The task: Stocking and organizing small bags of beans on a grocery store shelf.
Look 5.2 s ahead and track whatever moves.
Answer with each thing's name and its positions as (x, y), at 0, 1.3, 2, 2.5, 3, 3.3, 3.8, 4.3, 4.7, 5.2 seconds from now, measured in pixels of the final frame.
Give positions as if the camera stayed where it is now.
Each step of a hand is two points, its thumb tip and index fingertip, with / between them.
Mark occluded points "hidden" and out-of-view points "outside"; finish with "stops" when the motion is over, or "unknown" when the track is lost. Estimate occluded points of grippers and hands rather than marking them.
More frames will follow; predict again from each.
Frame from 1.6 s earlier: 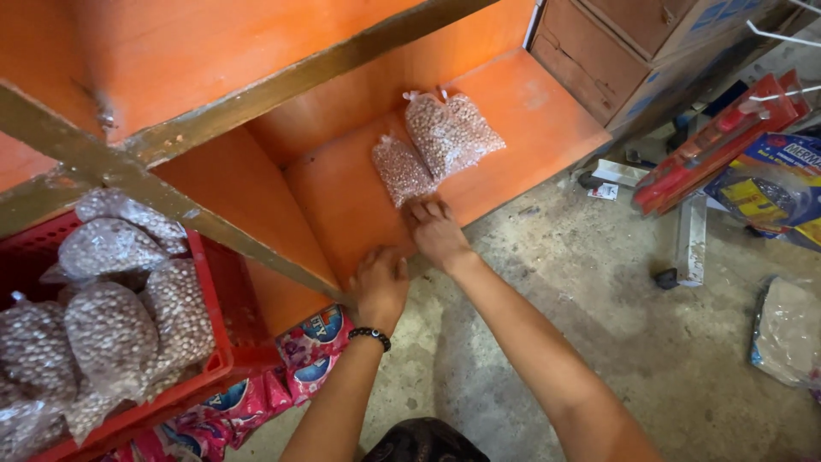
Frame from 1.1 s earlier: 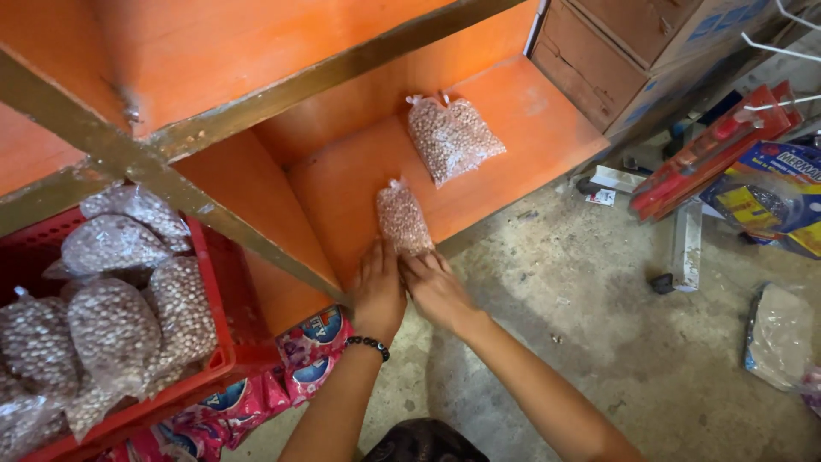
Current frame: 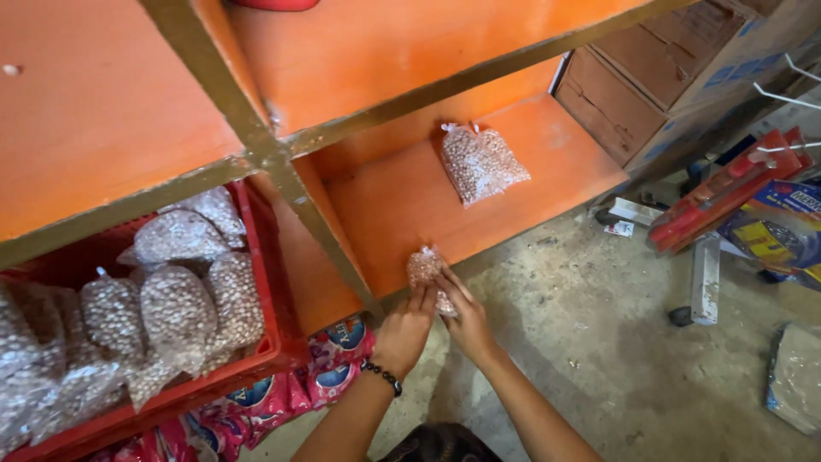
small knotted clear bag of beans: (431, 278) (449, 346) outside hidden hidden hidden hidden hidden hidden hidden
left hand: (420, 315)/(427, 286) (442, 446)/(472, 402) outside outside unknown
right hand: (440, 312)/(436, 275) (463, 363)/(486, 338) outside/(293, 458) outside unknown

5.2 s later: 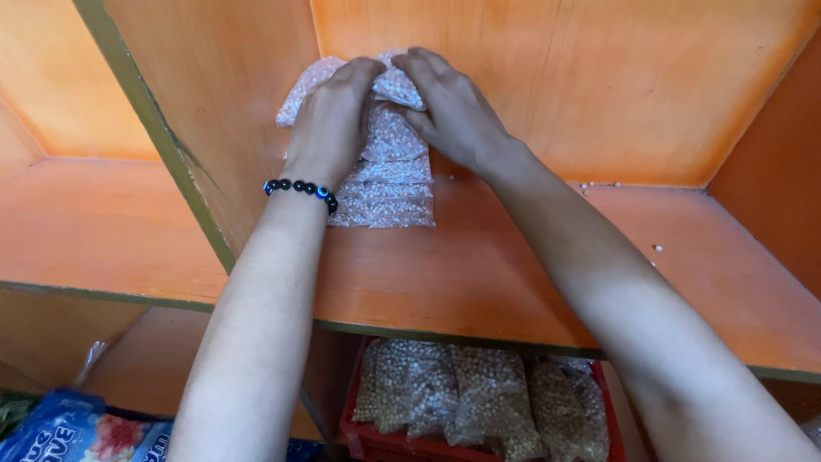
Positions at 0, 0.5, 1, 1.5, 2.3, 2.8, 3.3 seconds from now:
small knotted clear bag of beans: (395, 82) (390, 97) (397, 94) (399, 89) (415, 100) (424, 117) hidden
left hand: (357, 100)/(374, 70) (346, 114)/(367, 88) (431, 142)/(382, 66) (433, 136)/(386, 68) (413, 154)/(391, 86) (616, 426)/(651, 409) outside/(592, 433)
right hand: (407, 113)/(397, 57) (399, 69)/(393, 51) (384, 61)/(374, 59) (409, 44)/(394, 54) (657, 311)/(654, 273) (643, 407)/(653, 395) (574, 425)/(568, 405)

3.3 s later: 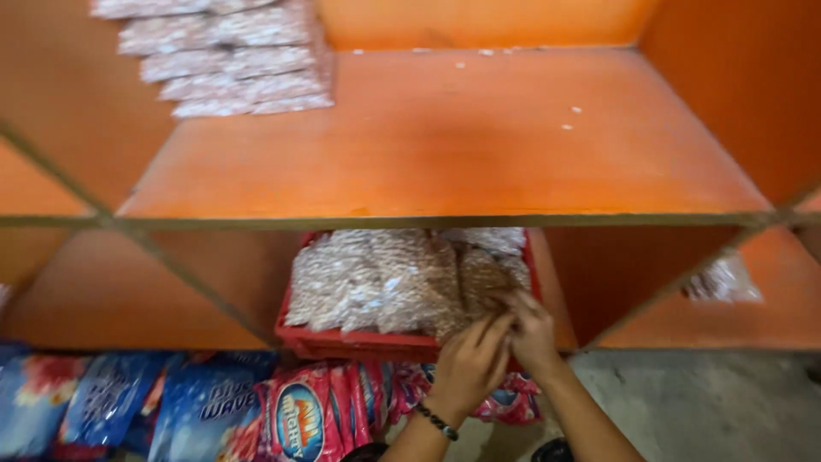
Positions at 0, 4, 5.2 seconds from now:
left hand: (505, 344)/(507, 314) (371, 399)/(370, 372) (393, 338)/(390, 293)
right hand: (498, 311)/(492, 294) (538, 279)/(569, 228) (428, 333)/(432, 278)

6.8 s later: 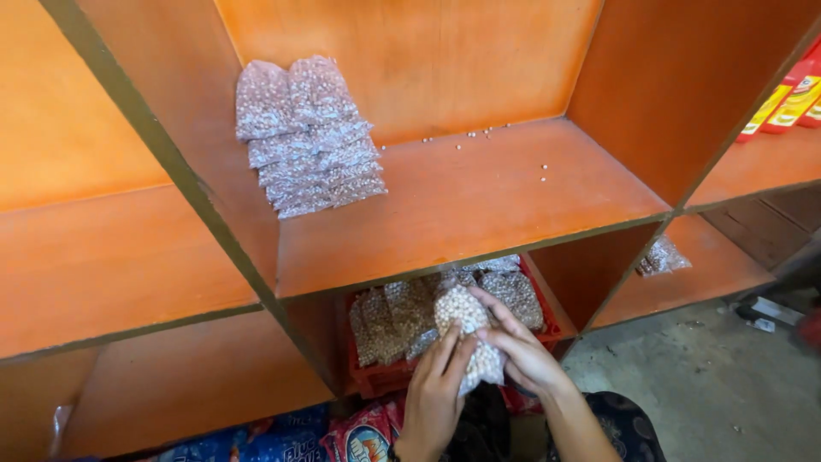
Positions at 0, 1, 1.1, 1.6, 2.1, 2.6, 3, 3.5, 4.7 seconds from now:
small knotted clear bag of beans: (319, 90) (319, 90) (319, 90) (319, 90) (319, 90) (319, 90) (319, 90) (319, 90) (336, 97)
clear bag of larger pale beans: (467, 334) (371, 360) (378, 351) (456, 260) (453, 234) (444, 217) (433, 197) (419, 213) (419, 213)
left hand: (456, 377)/(469, 337) (392, 336)/(390, 297) (395, 328)/(393, 287) (438, 285)/(444, 238) (427, 270)/(444, 224) (431, 251)/(443, 210) (424, 235)/(429, 207) (342, 154)/(332, 127) (335, 132)/(331, 100)
right hand: (483, 330)/(475, 293) (402, 359)/(382, 275) (402, 349)/(384, 268) (446, 292)/(440, 220) (450, 270)/(451, 212) (453, 251)/(456, 209) (453, 229)/(452, 195) (379, 156)/(372, 115) (358, 151)/(347, 87)

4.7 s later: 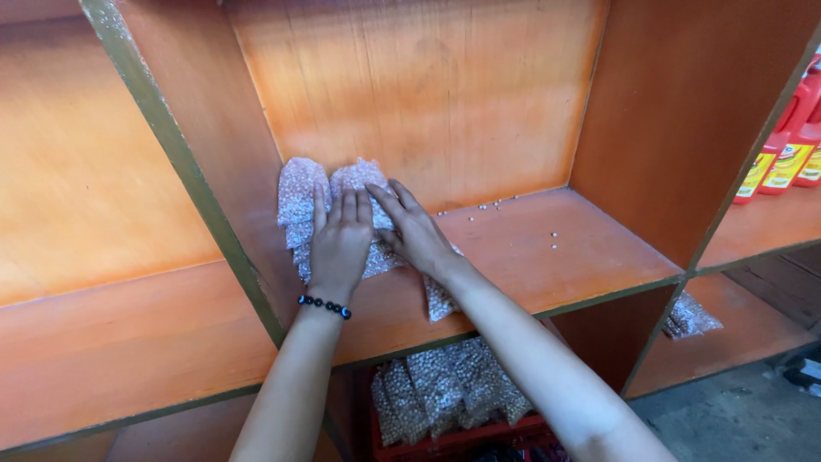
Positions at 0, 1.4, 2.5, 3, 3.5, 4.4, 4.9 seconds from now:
small knotted clear bag of beans: (362, 190) (323, 327) (328, 324) (327, 314) (322, 327) stops
small clear bag of pinkish beans: (363, 213) (363, 213) (363, 213) (363, 213) (363, 213) (355, 206) (357, 252)
left hand: (360, 218)/(357, 192) (331, 373)/(326, 331) (349, 293)/(329, 274) (358, 302)/(327, 279) (359, 272)/(353, 243) (364, 229)/(361, 199) (358, 281)/(360, 247)
right hand: (379, 232)/(370, 182) (363, 350)/(342, 320) (363, 353)/(357, 331) (379, 330)/(372, 320) (388, 263)/(373, 239) (396, 241)/(379, 210) (393, 282)/(365, 236)

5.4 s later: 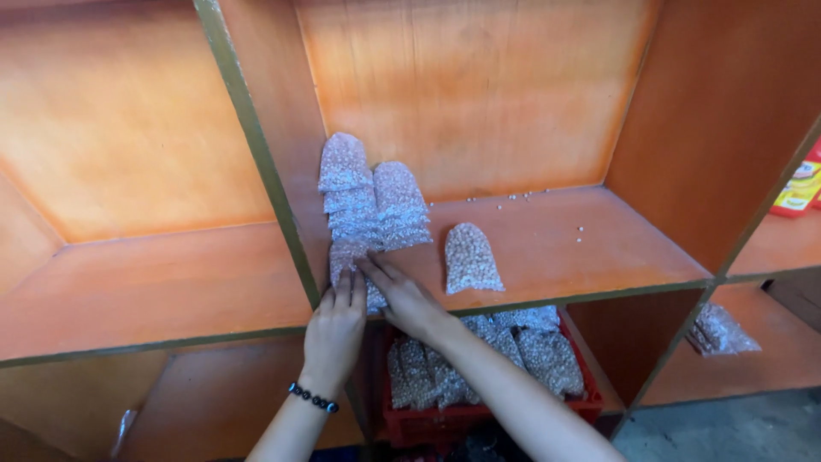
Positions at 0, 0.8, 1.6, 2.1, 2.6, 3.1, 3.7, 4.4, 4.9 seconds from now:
small clear bag of pinkish beans: (355, 272) (362, 281) (359, 273) (352, 265) (355, 265) (356, 262) (374, 277) (372, 277) (376, 264)
left hand: (351, 306)/(354, 273) (389, 224)/(365, 233) (381, 216)/(364, 238) (384, 287)/(361, 257) (379, 305)/(363, 268) (369, 302)/(360, 264) (361, 249)/(359, 242) (357, 243)/(355, 208) (361, 224)/(369, 206)
right hand: (387, 304)/(358, 259) (383, 306)/(372, 279) (358, 286)/(354, 253) (378, 253)/(356, 228) (355, 249)/(350, 232) (356, 245)/(354, 227) (391, 261)/(368, 235) (369, 244)/(374, 243) (388, 235)/(389, 226)

